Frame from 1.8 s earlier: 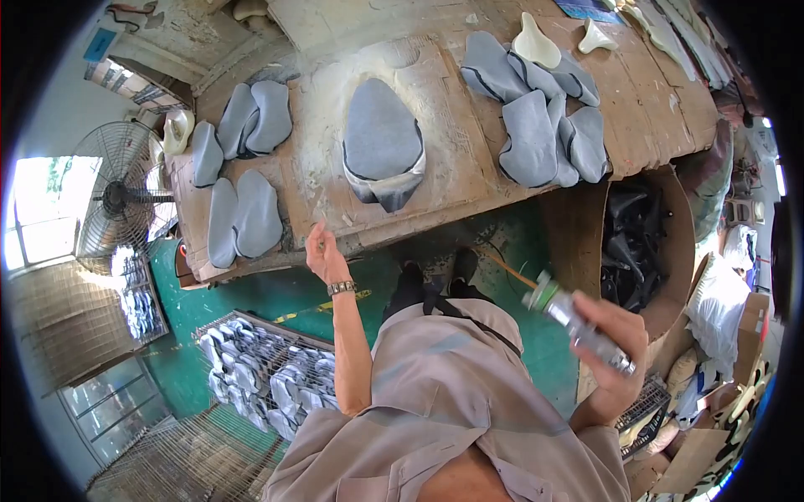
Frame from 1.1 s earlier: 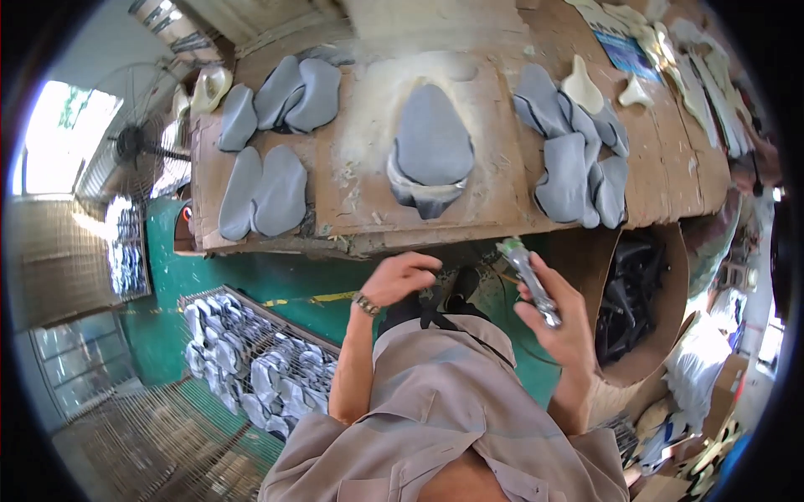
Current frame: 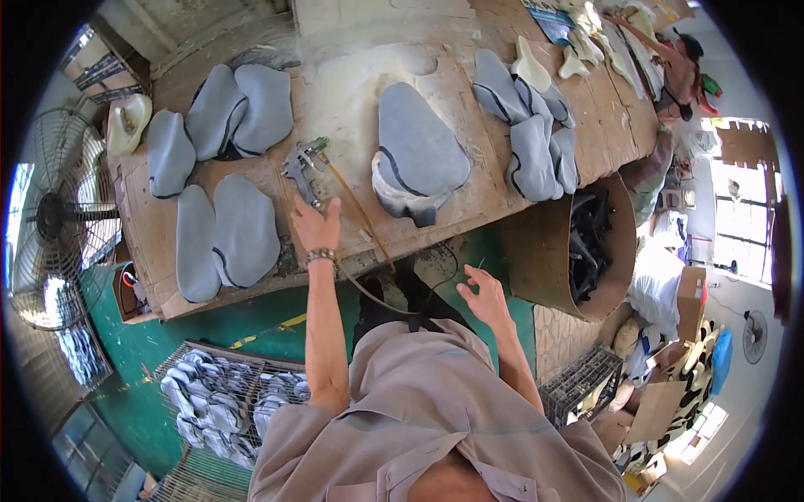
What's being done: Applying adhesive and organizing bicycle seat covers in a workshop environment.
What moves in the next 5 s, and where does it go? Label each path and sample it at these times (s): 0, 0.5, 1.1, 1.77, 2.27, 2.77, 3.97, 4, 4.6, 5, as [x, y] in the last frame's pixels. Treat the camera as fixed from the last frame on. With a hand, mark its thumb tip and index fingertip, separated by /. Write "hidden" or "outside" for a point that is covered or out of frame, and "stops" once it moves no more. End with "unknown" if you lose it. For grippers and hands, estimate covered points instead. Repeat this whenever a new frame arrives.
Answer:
gray seat cover: [420, 141] [426, 137] [380, 88] [293, 412] [283, 436] [238, 430] [184, 440] [186, 444] [228, 486] [240, 462]
pair of gray seat covers: [226, 236] [226, 236] [226, 236] [226, 236] [226, 236] [226, 236] [124, 357] [122, 367] [187, 459] [206, 434]
left hand: [333, 199]/[313, 197] [411, 179]/[410, 168] [349, 88]/[332, 75] [289, 421]/[286, 422] [285, 452]/[283, 452] [241, 453]/[239, 452] [195, 453]/[196, 453] [196, 456]/[197, 456] [233, 482]/[234, 485] [246, 453]/[245, 455]
right hand: [462, 288]/[467, 266] [457, 269]/[460, 247] [453, 254]/[450, 230] [393, 287]/[381, 268] [270, 292]/[276, 287] [233, 264]/[242, 261] [114, 358]/[120, 362] [113, 368]/[117, 373] [172, 460]/[179, 462] [191, 435]/[196, 425]

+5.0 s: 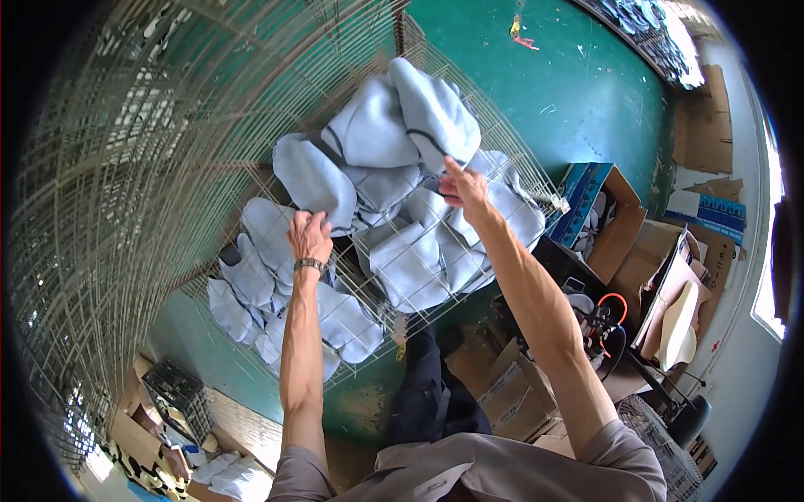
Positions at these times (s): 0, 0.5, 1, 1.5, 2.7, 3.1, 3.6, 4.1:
gray seat cover: [574, 472] [574, 472] [574, 472] [574, 472] outside outside [462, 430] [403, 261]
pair of gray seat covers: [542, 493] [542, 493] [542, 493] [542, 493] outside outside [627, 475] [495, 257]
left hand: [328, 228]/[323, 216] [328, 227]/[299, 203] [339, 237]/[331, 230] [533, 421]/[538, 413] [579, 500]/[582, 494] outside [419, 450]/[403, 434] [402, 309]/[388, 306]
right hand: [445, 158]/[445, 171] [466, 207]/[474, 199] [485, 365]/[488, 353] [508, 441]/[502, 436] outside outside [578, 390]/[589, 360] [494, 284]/[511, 281]

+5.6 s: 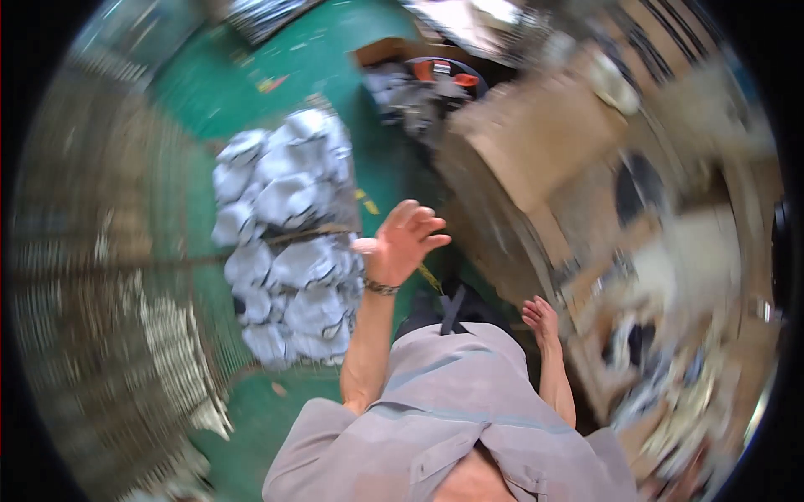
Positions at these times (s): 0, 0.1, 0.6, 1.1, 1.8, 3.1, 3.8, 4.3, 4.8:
bunch of gray seat covers: [628, 395] [628, 395] [628, 395] [628, 395] [640, 411] [689, 461] [179, 443] [192, 359] [175, 359]
left hand: [350, 247]/[411, 201] [365, 249]/[435, 215] [548, 326]/[559, 332] [620, 401]/[610, 398] [630, 406]/[623, 397] [674, 486]/[690, 468] [179, 500]/[167, 479] [215, 426]/[214, 410] [191, 415]/[191, 405]
right hand: [538, 300]/[534, 296] [536, 334]/[531, 330] [543, 413]/[538, 409] [612, 427]/[599, 421] [643, 431]/[639, 433] unknown

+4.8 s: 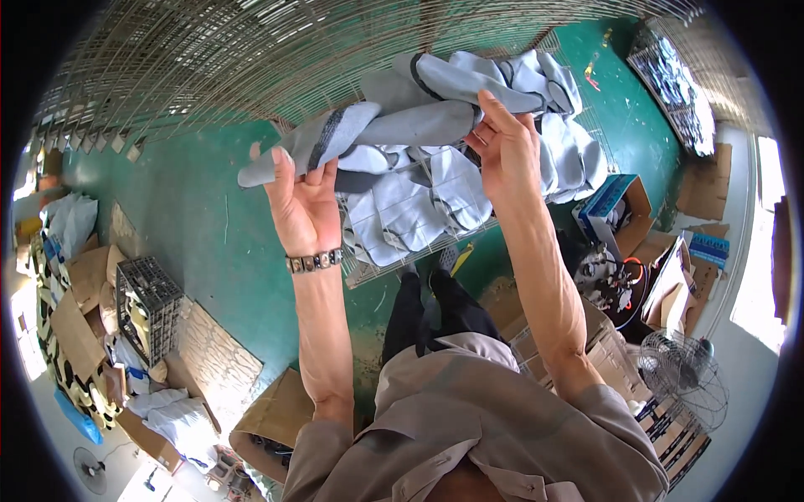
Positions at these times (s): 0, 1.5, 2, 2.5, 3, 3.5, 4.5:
bunch of gray seat covers: [402, 115] [421, 198] [419, 200] [405, 189] stops
gray seat cover: [462, 422] [462, 422] [462, 422] [462, 422] [462, 422] [462, 422] [456, 496]
gray seat cover: [396, 493] [396, 493] [396, 493] [396, 493] [396, 493] [396, 493] outside
left hand: [271, 158]/[281, 139] [382, 252]/[382, 259] [345, 274]/[350, 287] [386, 281]/[392, 278] [506, 432]/[498, 433] [459, 492]/[460, 488] [459, 500]/[472, 493]
right hand: [484, 95]/[494, 95] [388, 251]/[387, 233] [388, 240]/[392, 228] [437, 344]/[439, 333] [398, 451]/[400, 447] [378, 479]/[380, 475] outside

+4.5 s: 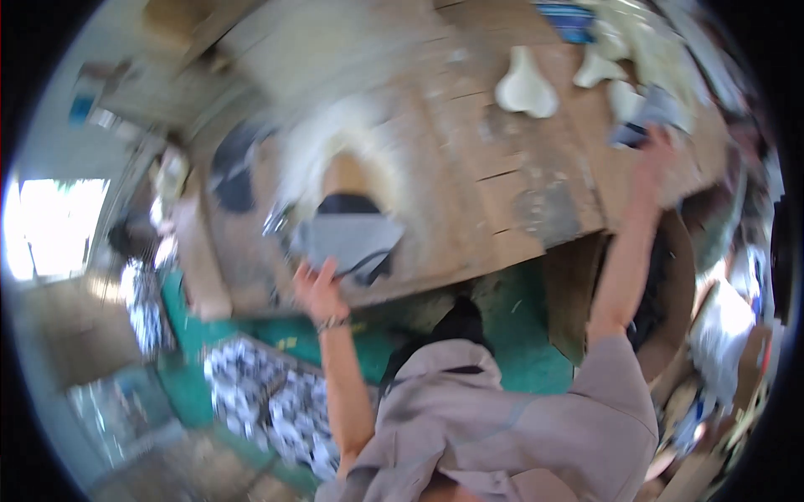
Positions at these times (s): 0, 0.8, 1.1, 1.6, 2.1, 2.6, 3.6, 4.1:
gray seat cover: [349, 243] [282, 304] [290, 316] [306, 324] [321, 320] [339, 319] [312, 360] [294, 383]
gray seat cover: [647, 117] [405, 327] [422, 265] [470, 213] stops
left hand: [330, 261]/[309, 258] [285, 348]/[263, 336] [301, 361]/[278, 354] [319, 370]/[298, 367] [333, 376]/[313, 370] [353, 377]/[334, 372] [311, 415]/[290, 410] [294, 421]/[274, 418]
right hand: [645, 127]/[651, 123] [437, 358]/[457, 323] [449, 276]/[461, 245] [447, 275]/[455, 275] [351, 254]/[358, 262] [357, 258]/[365, 264] [370, 256]/[375, 258] [435, 259]/[437, 266]

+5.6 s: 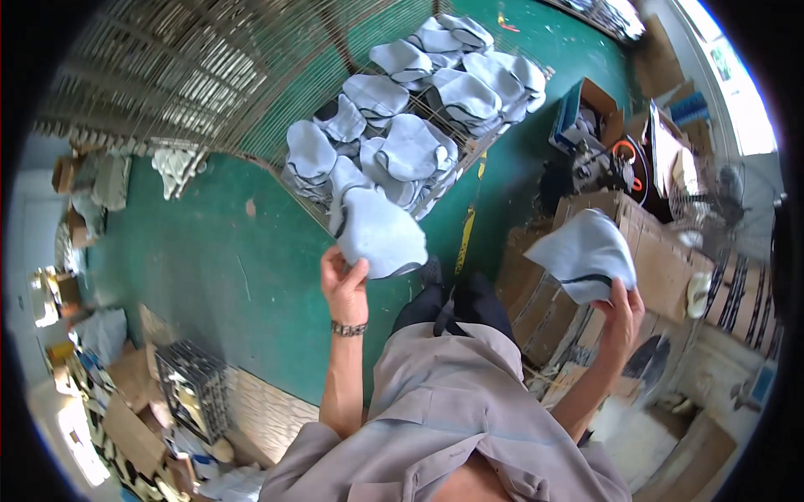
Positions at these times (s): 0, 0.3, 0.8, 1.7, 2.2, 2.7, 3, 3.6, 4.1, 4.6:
gray seat cover: [379, 233] [326, 259] [335, 205] [312, 107] [333, 118] stops
gray seat cover: [585, 255] [489, 153] [367, 70] [374, 90] stops
left hand: [365, 265]/[344, 246] [323, 284]/[303, 279] [337, 235]/[317, 241] [326, 122]/[316, 132] [357, 137]/[353, 154] [322, 166]/[339, 133] [314, 149]/[343, 106] [346, 123]/[407, 86] [485, 152]/[497, 126] [593, 231]/[597, 203]
right hand: [620, 281]/[615, 274] [513, 139]/[508, 140] [376, 75]/[379, 83] [389, 118]/[389, 125] [356, 118]/[356, 115] [356, 125]/[369, 132] [422, 145]/[425, 149] [447, 131]/[444, 117] [481, 164]/[491, 157] [617, 235]/[620, 226]

